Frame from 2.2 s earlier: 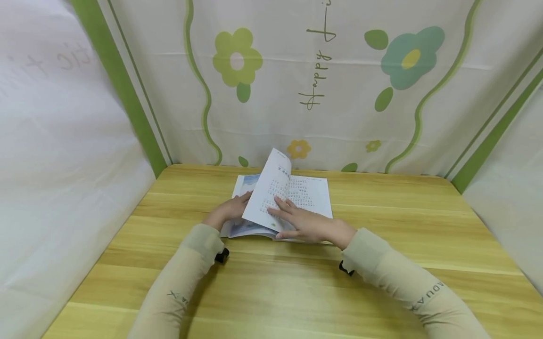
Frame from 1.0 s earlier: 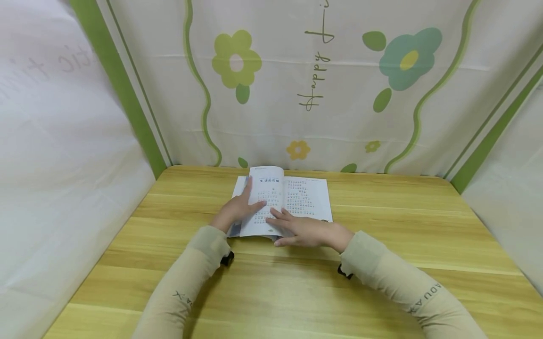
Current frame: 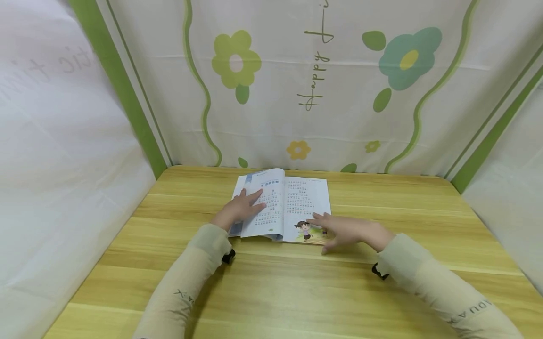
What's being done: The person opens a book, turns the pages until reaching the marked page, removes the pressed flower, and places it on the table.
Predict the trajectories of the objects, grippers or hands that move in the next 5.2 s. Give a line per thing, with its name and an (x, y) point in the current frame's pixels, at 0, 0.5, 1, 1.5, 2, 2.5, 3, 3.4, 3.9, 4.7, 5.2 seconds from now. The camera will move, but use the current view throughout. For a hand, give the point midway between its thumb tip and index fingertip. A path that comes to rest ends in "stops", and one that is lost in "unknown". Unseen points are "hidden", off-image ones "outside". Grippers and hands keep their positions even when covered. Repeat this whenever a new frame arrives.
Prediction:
right hand: (315, 237) (321, 238) (323, 237) (325, 235) (325, 225) (321, 208) (319, 191) (298, 197) (276, 218) (268, 240) (277, 236)

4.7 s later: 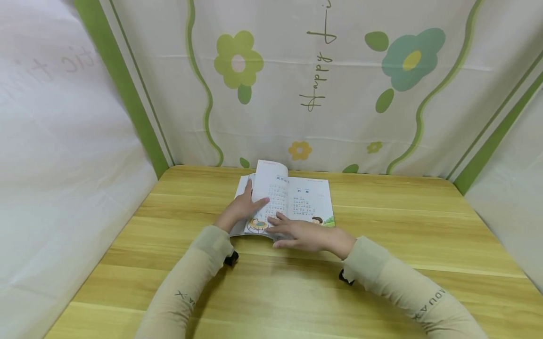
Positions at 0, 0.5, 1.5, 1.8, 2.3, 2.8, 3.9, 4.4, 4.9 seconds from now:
left hand: (258, 189) (267, 197) (268, 201) stops
right hand: (270, 240) (278, 236) (317, 238) (322, 236) (324, 230) (322, 204) (281, 207) (272, 222) (274, 229)

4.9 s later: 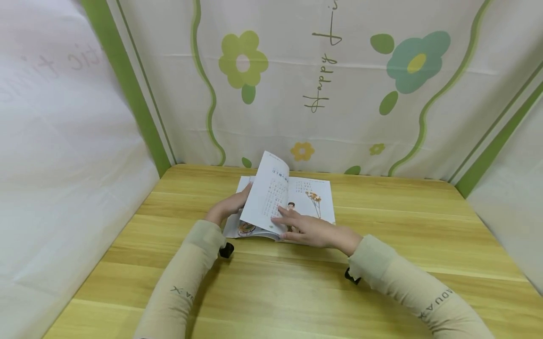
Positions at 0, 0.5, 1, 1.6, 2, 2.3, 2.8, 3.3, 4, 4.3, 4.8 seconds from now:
left hand: (256, 189) (259, 202) (255, 189) (272, 195) (271, 198) (276, 200) (272, 201) (271, 202) unknown
right hand: (276, 229) (276, 233) (275, 234) (276, 232) (289, 224) (305, 210) (318, 206) (320, 208) (320, 216) stops

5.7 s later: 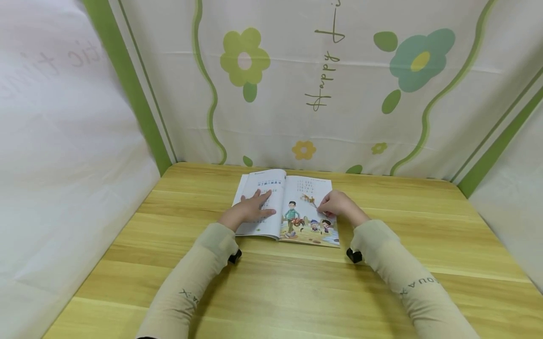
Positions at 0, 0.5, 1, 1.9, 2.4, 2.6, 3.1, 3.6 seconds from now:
orange pressed flower: (310, 201) (313, 194) (320, 189) (349, 189) (370, 191) (373, 192) (374, 195) (373, 198)
right hand: (320, 213) (323, 209) (326, 205) (355, 204) (375, 206) (377, 209) stops

